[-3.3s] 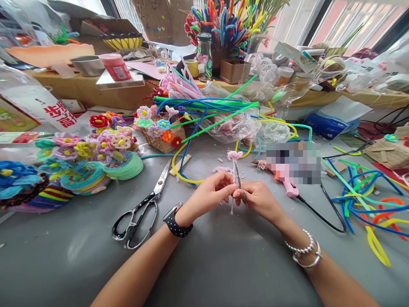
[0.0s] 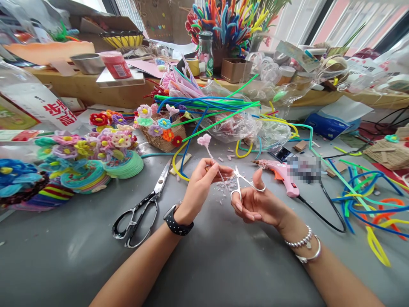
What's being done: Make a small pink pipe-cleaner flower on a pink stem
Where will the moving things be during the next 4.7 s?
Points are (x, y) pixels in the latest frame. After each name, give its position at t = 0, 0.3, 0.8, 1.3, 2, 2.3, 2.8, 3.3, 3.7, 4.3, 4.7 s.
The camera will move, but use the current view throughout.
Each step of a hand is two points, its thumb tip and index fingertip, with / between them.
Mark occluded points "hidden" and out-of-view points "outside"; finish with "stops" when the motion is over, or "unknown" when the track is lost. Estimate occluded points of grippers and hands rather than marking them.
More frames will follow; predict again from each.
pink pipe-cleaner flower with stem: (209, 153) (214, 151) (213, 152) (207, 156) (212, 153) (218, 157) (219, 155) (236, 164) (220, 158) (216, 159) (216, 159)
small silver scissors: (240, 179) (241, 179) (244, 177) (257, 167) (252, 175) (249, 178) (250, 180) (239, 189) (241, 178) (240, 182) (235, 187)
left hand: (219, 165)/(219, 168) (224, 169)/(229, 169) (222, 168)/(224, 167) (218, 165)/(217, 168) (221, 166)/(221, 170) (229, 171)/(228, 175) (225, 167)/(225, 168) (238, 183)/(238, 188) (228, 172)/(227, 174) (220, 164)/(225, 166) (218, 164)/(222, 167)
right hand: (254, 168)/(242, 210) (256, 167)/(245, 207) (260, 165)/(246, 206) (274, 170)/(237, 192) (235, 180)/(231, 188) (230, 190)/(233, 195) (255, 174)/(238, 198) (243, 201)/(230, 218) (232, 190)/(228, 194) (229, 193)/(223, 195) (241, 206)/(223, 214)

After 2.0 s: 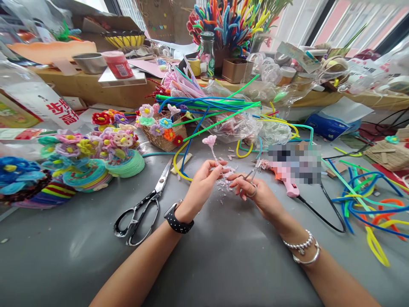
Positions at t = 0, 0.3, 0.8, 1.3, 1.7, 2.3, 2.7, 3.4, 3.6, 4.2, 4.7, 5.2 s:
pink pipe-cleaner flower with stem: (213, 153) (218, 156) (219, 155) (237, 164) (221, 157) (217, 158) (217, 158) (221, 162) (216, 159) (230, 155) (241, 158) (235, 156)
small silver scissors: (252, 175) (249, 178) (251, 180) (239, 189) (241, 178) (240, 181) (236, 186) (228, 194) (228, 191) (234, 186) (238, 191) (235, 187)
left hand: (221, 166)/(222, 170) (230, 171)/(229, 175) (225, 166)/(225, 168) (238, 182)/(238, 187) (228, 171)/(228, 174) (221, 163)/(225, 166) (219, 164)/(223, 167) (224, 167)/(224, 170) (220, 164)/(219, 167) (236, 178)/(232, 185) (240, 184)/(234, 193) (240, 182)/(232, 191)
right hand: (235, 180)/(231, 188) (230, 189)/(234, 194) (255, 174)/(238, 197) (243, 200)/(230, 218) (233, 190)/(228, 194) (230, 192)/(223, 194) (242, 205)/(224, 213) (226, 212)/(223, 222) (223, 203)/(227, 220) (228, 191)/(226, 207) (246, 199)/(226, 209) (238, 196)/(231, 207)

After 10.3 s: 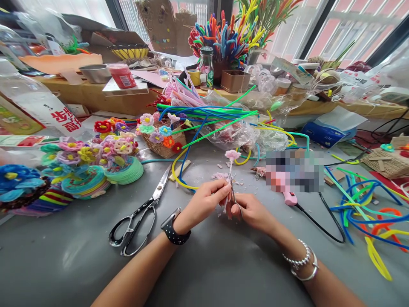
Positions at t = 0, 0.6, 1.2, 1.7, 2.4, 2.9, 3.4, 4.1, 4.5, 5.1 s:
small silver scissors: (233, 194) (231, 191) (231, 192) (235, 190) (236, 191) (236, 188) (238, 188) (235, 189) (238, 189) (239, 190)
left hand: (232, 187)/(226, 202) (231, 185)/(224, 200) (230, 187)/(226, 201) (233, 188)/(226, 202) (234, 188)/(228, 204) (233, 188)/(228, 202) (236, 188)/(231, 201) (237, 191)/(228, 203) stops
right hand: (233, 207)/(231, 220) (231, 204)/(231, 219) (232, 204)/(229, 221) (234, 199)/(235, 218) (238, 203)/(225, 214) (234, 199)/(232, 216) (240, 199)/(233, 212) (233, 201)/(234, 216) (239, 203)/(231, 215) (236, 200)/(237, 215)

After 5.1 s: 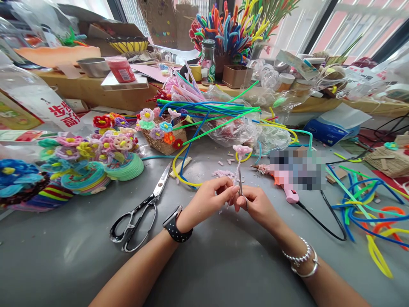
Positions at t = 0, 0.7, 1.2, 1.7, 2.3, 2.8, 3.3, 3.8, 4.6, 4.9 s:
pink pipe-cleaner flower with stem: (239, 163) (214, 153) (218, 156) (213, 160) (201, 153) (208, 153) stops
small silver scissors: (241, 187) (238, 186) (237, 189) (260, 171) (257, 169) (256, 170) (262, 168) (248, 176) (236, 189) (228, 204)
left hand: (240, 188)/(233, 202) (226, 174)/(231, 180) (227, 175)/(232, 182) (221, 171)/(224, 179) (214, 165)/(219, 171) (221, 169)/(223, 173) (222, 171)/(225, 177) (229, 175)/(228, 183) (217, 167)/(220, 166) (219, 169)/(222, 167)
right hand: (238, 197)/(238, 212) (250, 196)/(231, 222) (256, 195)/(233, 230) (274, 181)/(238, 199) (263, 173)/(235, 190) (253, 173)/(230, 182) (267, 171)/(235, 182) (255, 180)/(227, 196) (247, 206)/(220, 216) (236, 230)/(221, 235)

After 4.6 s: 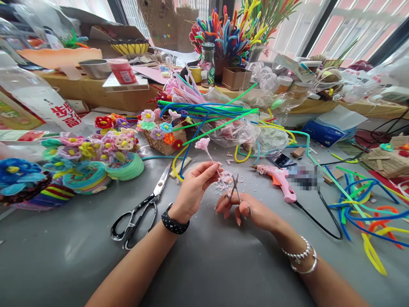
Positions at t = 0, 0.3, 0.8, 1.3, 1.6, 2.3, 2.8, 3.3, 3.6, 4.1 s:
pink pipe-cleaner flower with stem: (208, 153) (209, 155) (204, 153) (202, 151) (202, 151) (203, 151) (202, 151) (202, 151) (202, 151) (198, 151)
small silver scissors: (235, 188) (227, 203) (230, 197) (233, 201) stops
left hand: (216, 167)/(219, 166) (218, 168)/(221, 167) (216, 167)/(216, 166) (212, 165)/(214, 164) (212, 165)/(214, 163) (213, 165)/(215, 163) (211, 164)/(214, 164) stops
right hand: (245, 204)/(219, 215) (234, 227)/(220, 234) (227, 210)/(233, 227) (241, 224)/(232, 224) (239, 230)/(235, 230) (239, 229)/(237, 233) (239, 228)/(240, 232) (238, 227)/(239, 232) (237, 228)/(238, 233) (232, 223)/(241, 233)

